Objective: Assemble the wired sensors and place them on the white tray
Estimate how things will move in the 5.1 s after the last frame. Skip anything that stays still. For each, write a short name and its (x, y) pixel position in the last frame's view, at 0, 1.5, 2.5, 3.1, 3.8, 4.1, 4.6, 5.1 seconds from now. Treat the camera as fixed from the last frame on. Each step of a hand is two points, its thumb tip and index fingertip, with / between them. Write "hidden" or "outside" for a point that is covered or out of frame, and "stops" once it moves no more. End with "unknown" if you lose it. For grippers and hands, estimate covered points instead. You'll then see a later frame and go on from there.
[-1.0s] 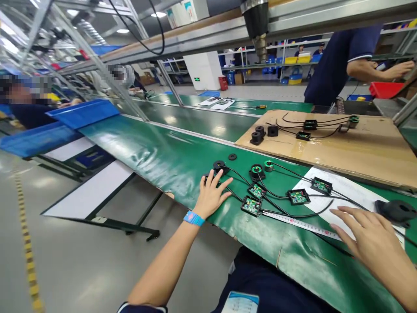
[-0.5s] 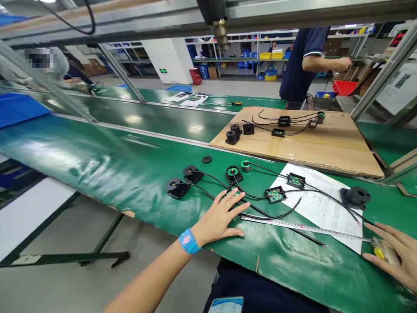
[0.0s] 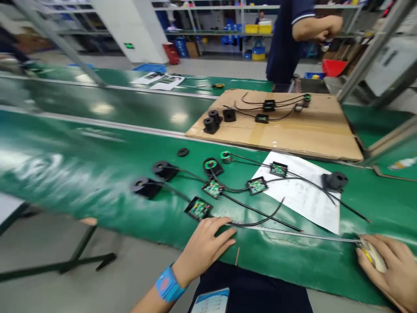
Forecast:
wired sensor core with round green board: (226, 157) (226, 157) (226, 157) (226, 157) (226, 157) (228, 156) (232, 153) (260, 229)
black cylindrical flanged housing: (334, 182) (334, 182) (278, 213) (239, 242) (239, 239) (237, 239) (236, 233) (239, 236)
black slotted ring cap: (339, 177) (339, 177) (288, 214) (245, 241) (240, 150) (213, 147) (215, 153) (215, 153)
left hand: (232, 239)/(235, 233) (226, 188)/(231, 177) (266, 268)/(255, 209) (252, 268)/(242, 215) (252, 263)/(248, 217) (250, 263)/(249, 226) (249, 253)/(248, 219) (247, 249)/(250, 220)
right hand: (359, 251)/(360, 239) (289, 186)/(289, 172) (280, 222)/(281, 198) (242, 253)/(245, 244) (240, 156)/(241, 154) (209, 149)/(213, 144) (228, 159)/(233, 149) (273, 240)/(257, 213)

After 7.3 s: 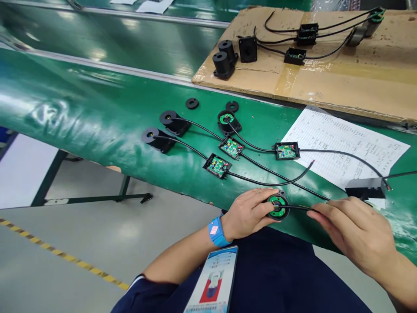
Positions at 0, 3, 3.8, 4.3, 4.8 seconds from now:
capped black wired sensor with circuit box: (158, 139) (141, 103) (140, 115) (126, 111) (126, 111)
wired sensor core with round green board: (277, 207) (275, 198) (275, 198) (273, 196) (270, 192)
black cylindrical flanged housing: (276, 207) (274, 197) (274, 197) (273, 200) (271, 196)
left hand: (281, 223)/(277, 209) (130, 86)/(118, 81) (148, 114)/(129, 98) (271, 220)/(270, 187) (271, 214)/(269, 183)

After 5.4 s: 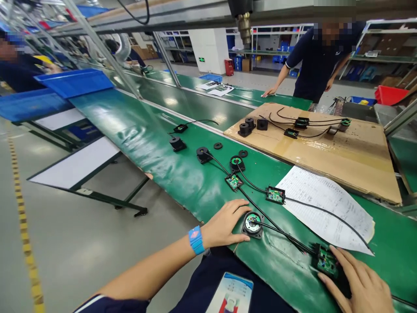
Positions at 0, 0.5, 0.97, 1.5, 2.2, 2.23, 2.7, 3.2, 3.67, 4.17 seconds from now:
capped black wired sensor with circuit box: (204, 155) (204, 155) (204, 155) (203, 155) (197, 150) (213, 144) (202, 159) stops
open black wired sensor with circuit box: (237, 163) (237, 163) (237, 163) (237, 163) (237, 163) (237, 163) (237, 163) (237, 163) (237, 166) (259, 188)
left hand: (249, 245)/(251, 210) (245, 240)/(253, 226) (242, 182)/(249, 175) (236, 191)/(238, 177) (208, 119)/(212, 123) (203, 112)/(206, 117) (195, 115)/(194, 114) (215, 132)/(213, 126) (236, 170)/(242, 158) (264, 198)/(267, 182)
right hand: (326, 279)/(332, 250) (270, 231)/(270, 237) (286, 221)/(284, 215) (291, 207)/(292, 203) (292, 214)/(293, 207) (293, 214)/(293, 207) (289, 212)/(288, 206) (297, 206)/(296, 197) (305, 208)/(305, 206) unknown

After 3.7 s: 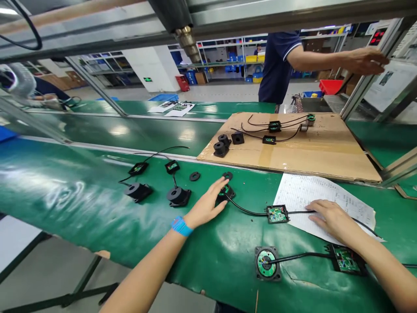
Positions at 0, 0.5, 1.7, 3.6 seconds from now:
open black wired sensor with circuit box: (225, 193) (258, 210) (282, 206) (282, 206)
left hand: (226, 200)/(228, 183) (267, 221)/(264, 201) (278, 310)/(279, 249) (279, 279)/(269, 256)

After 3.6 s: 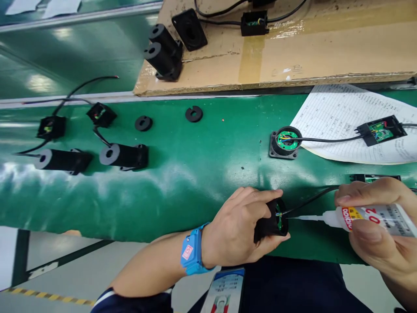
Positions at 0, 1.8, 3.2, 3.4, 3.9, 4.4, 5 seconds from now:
black cylindrical flanged housing: (270, 219) (272, 218) (280, 220) stops
white 502 glue bottle: hidden (391, 208) (360, 216) (360, 222) (357, 214) (378, 181) outside
left hand: (287, 237)/(272, 220) (295, 250)/(272, 208) (297, 252)/(273, 210) (298, 251)/(273, 210) (296, 250)/(271, 210) (273, 206)/(263, 172) (299, 159)/(287, 135)

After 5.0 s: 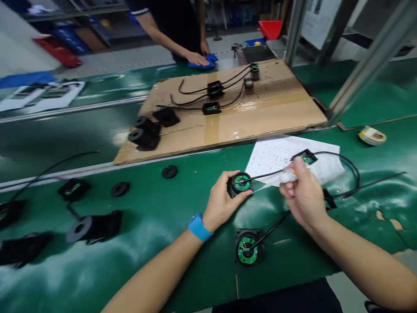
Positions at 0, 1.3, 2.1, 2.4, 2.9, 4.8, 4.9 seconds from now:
open black wired sensor with circuit box: (240, 184) (231, 213) (233, 208) (239, 208) (240, 208) (235, 206) (235, 206)
black slotted ring cap: (120, 189) (120, 189) (120, 189) (120, 189) (120, 189) (191, 199) (194, 201)
white 502 glue bottle: (289, 176) (281, 200) (291, 186) (274, 189) (267, 193) hidden (254, 111)
left hand: (250, 191)/(239, 175) (235, 219)/(236, 192) (243, 221)/(239, 192) (247, 222)/(243, 194) (248, 222)/(243, 192) (197, 202)/(195, 182) (203, 207)/(193, 186)
right hand: (293, 157)/(288, 173) (257, 202)/(266, 195) (276, 182)/(276, 183) (255, 187)/(262, 187) (249, 191)/(254, 190) unknown

